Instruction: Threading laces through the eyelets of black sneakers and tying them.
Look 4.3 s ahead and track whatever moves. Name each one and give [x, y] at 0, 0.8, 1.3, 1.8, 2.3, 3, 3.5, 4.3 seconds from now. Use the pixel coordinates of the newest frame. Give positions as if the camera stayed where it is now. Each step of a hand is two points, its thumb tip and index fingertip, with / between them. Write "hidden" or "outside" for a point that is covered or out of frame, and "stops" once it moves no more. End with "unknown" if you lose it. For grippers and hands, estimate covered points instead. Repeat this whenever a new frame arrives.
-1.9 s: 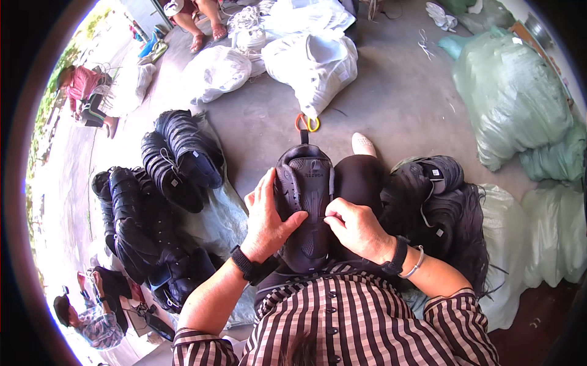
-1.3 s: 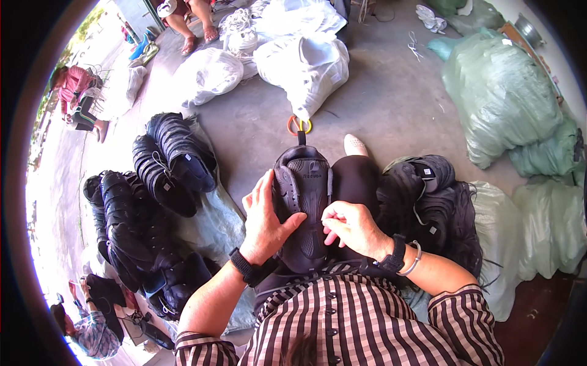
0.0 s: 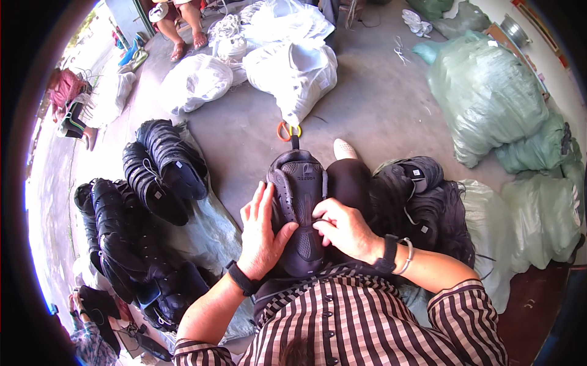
black sneaker: [298, 212] [289, 209] [287, 207] [291, 212] stops
black shoelace: [314, 224] [308, 218] [301, 223] [296, 222] [327, 222] [287, 225] [306, 222] [301, 225]
left hand: [293, 226]/[269, 184] [287, 233]/[300, 218] [292, 230]/[298, 220] [123, 212]/[132, 207] [69, 253]/[72, 254] [66, 256]/[67, 254] [152, 219]/[153, 205] [128, 264]/[127, 255]
right hand: [316, 223]/[315, 218] [314, 223]/[317, 219] [306, 219]/[306, 223] [394, 249]/[388, 250] [539, 215]/[537, 197] [344, 250]/[337, 252] [471, 231]/[468, 234] [460, 221]/[459, 216]

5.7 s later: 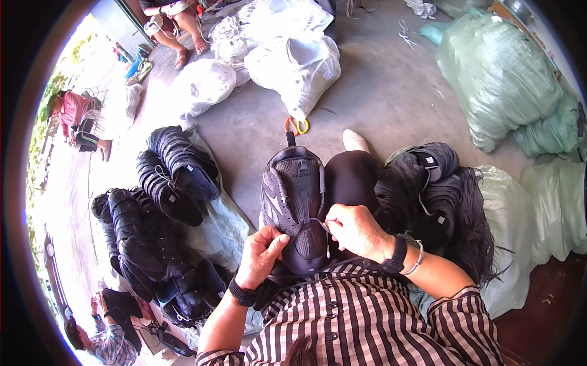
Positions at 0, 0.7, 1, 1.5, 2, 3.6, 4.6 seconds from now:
black shoelace: [310, 222] [308, 223] [306, 219] [317, 211] [318, 205] [314, 205] [323, 211]
left hand: [287, 236]/[283, 246] [287, 226]/[287, 237] [289, 222]/[285, 234] [300, 217]/[297, 211] [296, 215]/[292, 210] [314, 181]/[310, 182] [319, 209]/[317, 214]
right hand: [329, 222]/[329, 224] [328, 224]/[325, 224] [326, 223]/[325, 224] [331, 216]/[324, 213] [332, 218]/[322, 211] [327, 220]/[320, 211] [331, 217]/[328, 211]

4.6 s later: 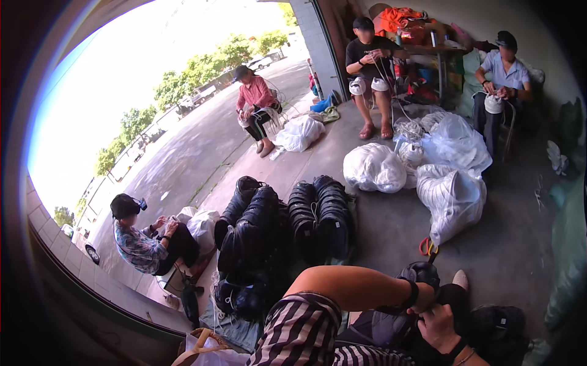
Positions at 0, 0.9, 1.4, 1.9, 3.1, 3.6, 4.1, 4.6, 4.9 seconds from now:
black sneaker: [404, 307] [402, 304] [399, 296] [397, 295] [410, 298] stops
black shoelace: [415, 315] [422, 310] [430, 309] [432, 301] [428, 297] [442, 307] [456, 315] [420, 311] [419, 313]
left hand: [414, 312]/[410, 315] [418, 308]/[423, 296] [426, 308]/[423, 298] [427, 300]/[429, 292] [401, 333]/[417, 293] [398, 334]/[420, 295] [434, 311]/[436, 315] [393, 308]/[391, 305] [402, 325]/[395, 313]
right hand: [417, 322]/[419, 316] [421, 330]/[420, 320] [427, 314]/[426, 309] [440, 302]/[437, 307] [458, 275]/[450, 284] unknown

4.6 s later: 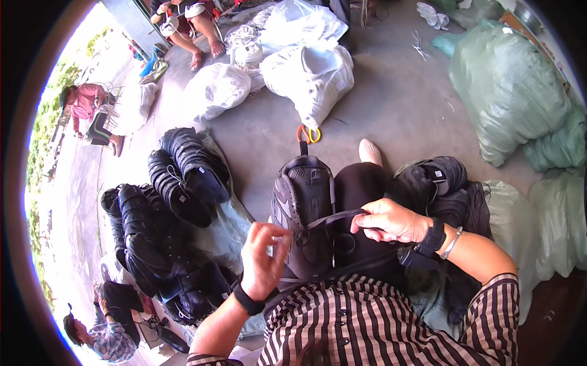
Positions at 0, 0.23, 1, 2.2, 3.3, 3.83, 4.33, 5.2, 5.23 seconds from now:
black shoelace: [328, 219] [330, 220] [323, 221] [317, 187] [330, 201] [318, 173] [346, 189] [300, 217] [298, 225]
left hand: [291, 237]/[286, 234] [318, 246]/[299, 238] [298, 243]/[289, 245] [317, 263]/[279, 209] unknown
right hand: [357, 220]/[354, 230] [345, 256]/[340, 243] [343, 239]/[346, 243] [339, 121]/[350, 146] [330, 235]/[332, 227] [341, 114]/[345, 139] [355, 169]/[368, 154] [477, 204]/[474, 199] [482, 212]/[479, 210]

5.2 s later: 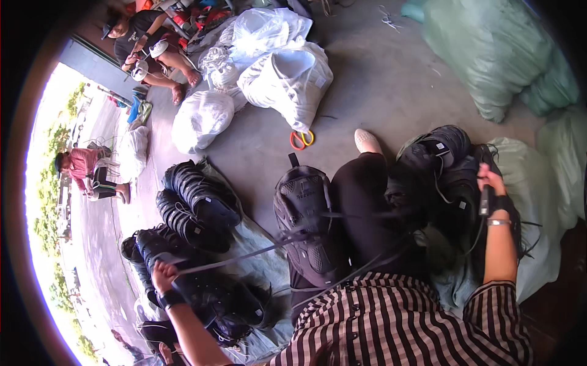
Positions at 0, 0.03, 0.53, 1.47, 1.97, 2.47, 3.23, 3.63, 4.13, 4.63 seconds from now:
black sneaker: [309, 224] [309, 224] [309, 224] [308, 226] [309, 221] [320, 220] [322, 215] [325, 209] [321, 213] [324, 215]
black shoelace: [307, 225] [308, 233] [315, 230] [316, 239] [315, 234] [320, 215] [328, 202] [346, 204] [350, 208] [345, 211]
left hand: [155, 259]/[157, 266] [150, 268]/[153, 275] [194, 248]/[199, 245] [292, 246]/[296, 254] [294, 236]/[297, 245] [304, 227]/[303, 216] [320, 189]/[315, 186] [341, 204]/[338, 193] [342, 210]/[341, 205] [336, 215]/[339, 210]
right hand: [483, 168]/[479, 163] [491, 175]/[487, 173] [435, 167]/[429, 161] [336, 229]/[340, 228] [332, 229]/[335, 227] [342, 222]/[332, 220] [350, 219]/[342, 216] [358, 215]/[350, 213] [354, 214]/[349, 214] [349, 217]/[347, 217]

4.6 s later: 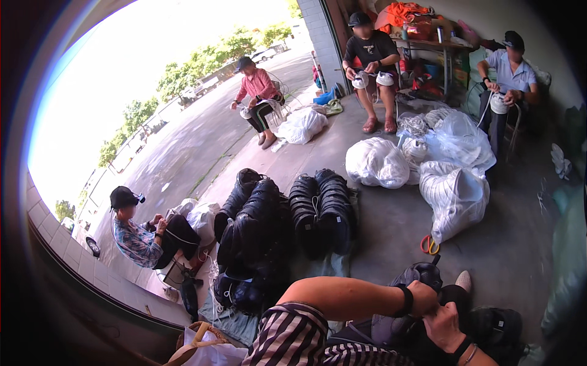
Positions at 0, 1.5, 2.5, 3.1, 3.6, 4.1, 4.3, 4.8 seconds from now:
black shoelace: [427, 313] [403, 301] [407, 309] [409, 308] [412, 310] [415, 313] [405, 310] [405, 303]
left hand: [419, 311]/[422, 310] [279, 189]/[280, 189] [378, 295]/[391, 297] [391, 296]/[384, 301] [399, 299]/[397, 295] [384, 310]/[390, 294] [382, 307]/[380, 300] [389, 278]/[388, 279]
right hand: [425, 319]/[425, 317] [537, 316]/[533, 320] [414, 341]/[413, 337] [432, 316]/[432, 315] [433, 306]/[424, 311] [484, 306]/[479, 306] [427, 319]/[429, 317] [415, 320]/[418, 316]

